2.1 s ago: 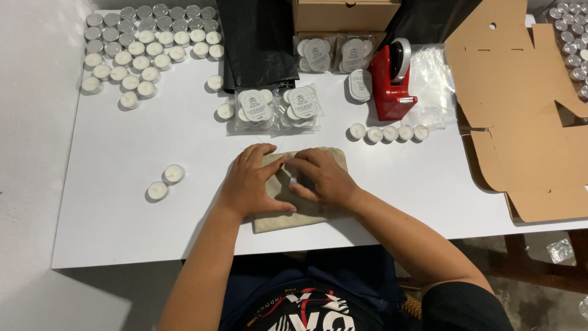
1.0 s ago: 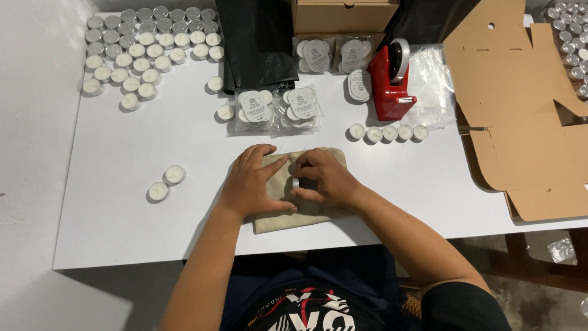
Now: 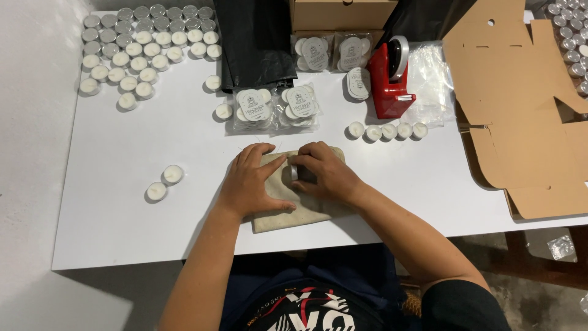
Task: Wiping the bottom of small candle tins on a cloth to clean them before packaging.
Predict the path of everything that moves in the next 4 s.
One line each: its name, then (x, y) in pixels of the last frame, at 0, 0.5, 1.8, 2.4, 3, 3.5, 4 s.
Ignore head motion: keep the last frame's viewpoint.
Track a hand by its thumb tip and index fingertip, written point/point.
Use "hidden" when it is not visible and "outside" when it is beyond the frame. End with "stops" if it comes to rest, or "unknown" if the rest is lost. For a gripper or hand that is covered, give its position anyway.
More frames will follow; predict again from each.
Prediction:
white tealight candle in tin: (294, 172) (293, 169) (353, 146) stops
white tealight candle in tin: (172, 174) (172, 174) (172, 174) (172, 174) (175, 175) (210, 167) (301, 177)
left hand: (298, 206)/(284, 159) (298, 205)/(284, 159) (297, 205)/(283, 159) (295, 201)/(283, 159) (180, 182)/(167, 169) (215, 177)/(211, 158) (301, 199)/(298, 154)
right hand: (292, 183)/(293, 162) (291, 181)/(290, 159) (357, 158)/(365, 139) (353, 151)/(352, 144) (388, 140)/(385, 142) (341, 156)/(343, 155) (305, 186)/(299, 166)

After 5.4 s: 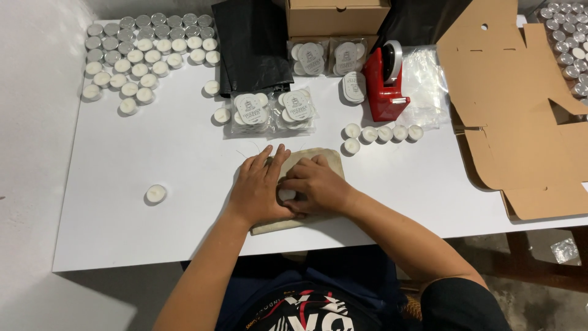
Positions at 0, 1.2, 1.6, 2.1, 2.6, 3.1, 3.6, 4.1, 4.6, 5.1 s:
white tealight candle in tin: (287, 193) (292, 183) (289, 187) (287, 191) (294, 172) (301, 157) (293, 168) (287, 189) (294, 186) (300, 171)
left hand: (298, 211)/(285, 146) (302, 225)/(280, 144) (302, 227)/(280, 145) (301, 227)/(280, 145) (301, 224)/(281, 145) (300, 224)/(279, 145) (300, 225)/(277, 145) (300, 227)/(280, 146) (302, 225)/(282, 147) (293, 222)/(286, 157)
right hand: (284, 202)/(282, 187) (288, 191)/(287, 174) (286, 197)/(284, 179) (284, 199)/(282, 181) (293, 181)/(291, 164) (298, 164)/(299, 149) (290, 176)/(290, 159) (284, 198)/(282, 181) (291, 196)/(289, 179) (300, 182)/(298, 164)

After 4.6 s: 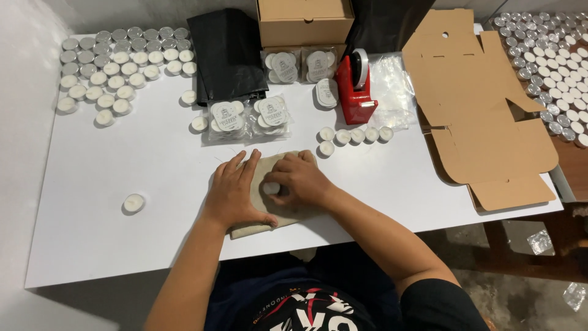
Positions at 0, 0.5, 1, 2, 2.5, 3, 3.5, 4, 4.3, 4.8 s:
white tealight candle in tin: (271, 188) (277, 173) (284, 165) (271, 176) (271, 175) (274, 176) (273, 176) (272, 177) (271, 180) (272, 173)
left hand: (281, 225)/(259, 151) (273, 224)/(263, 160) (273, 220)/(261, 156) stops
right hand: (270, 198)/(267, 181) (279, 184)/(276, 167) (284, 175)/(283, 158) (273, 187)/(272, 167) (270, 184)/(269, 167) (274, 173)/(271, 166) (274, 175)/(272, 164) (271, 183)/(269, 161) (270, 190)/(271, 171) (271, 184)/(270, 166)

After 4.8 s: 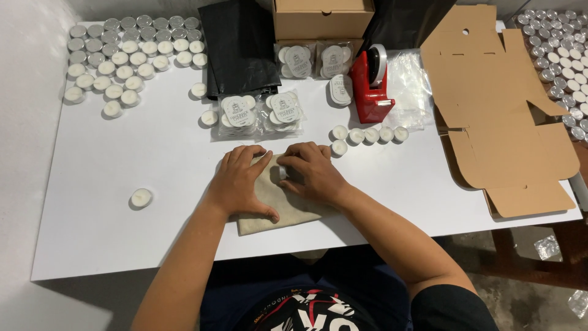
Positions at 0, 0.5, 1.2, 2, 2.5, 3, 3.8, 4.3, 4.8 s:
white tealight candle in tin: (282, 172) (284, 169) (283, 167) (286, 177) (279, 179) (285, 177) (283, 174) (282, 175) (365, 148)
left hand: (283, 218)/(271, 154) (282, 218)/(271, 154) (283, 189)/(269, 156) (272, 181)/(271, 166) (272, 182)/(269, 166) (276, 189)/(269, 162) (277, 197)/(270, 160) stops
right hand: (281, 183)/(281, 165) (279, 183)/(280, 161) (283, 179)/(283, 160) (283, 188)/(283, 170) (281, 190)/(280, 170) (284, 189)/(281, 171) (278, 193)/(279, 163) (280, 186)/(281, 167) (363, 157)/(372, 139)

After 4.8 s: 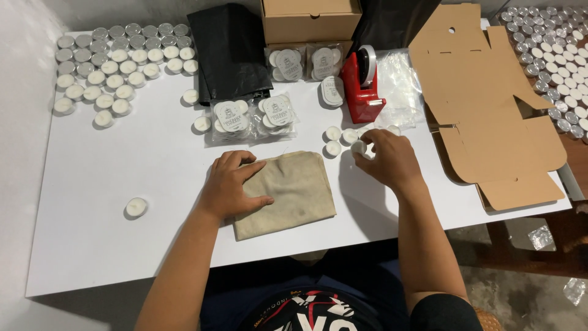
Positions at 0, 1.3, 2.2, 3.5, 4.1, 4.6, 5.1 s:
white tealight candle in tin: (136, 207) (197, 198) (286, 183) (284, 184) (292, 167) (284, 183) (284, 186)
left hand: (274, 201)/(263, 164) (213, 195)/(206, 178) (295, 213)/(287, 146) (291, 220)/(279, 144) (290, 221)/(277, 143) stops
right hand: (357, 157)/(364, 139) (356, 144)/(365, 153) (290, 191)/(282, 173) (285, 195)/(282, 175) (291, 177)/(293, 160) (284, 195)/(281, 174) (282, 198)/(285, 181)

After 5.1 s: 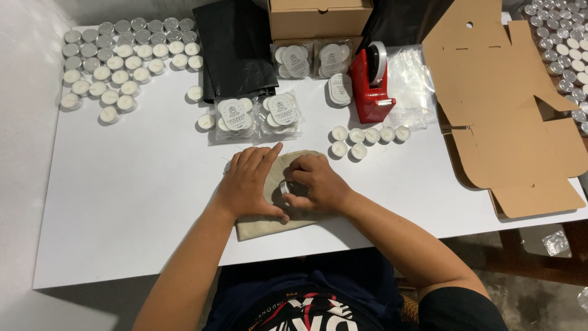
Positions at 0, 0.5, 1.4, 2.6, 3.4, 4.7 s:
left hand: (289, 219)/(281, 143) (291, 220)/(281, 142) (291, 214)/(287, 159) stops
right hand: (284, 199)/(288, 181) (285, 198)/(288, 180) (284, 192)/(284, 169) (286, 188)/(287, 170) (286, 194)/(286, 179) (286, 191)/(286, 173)

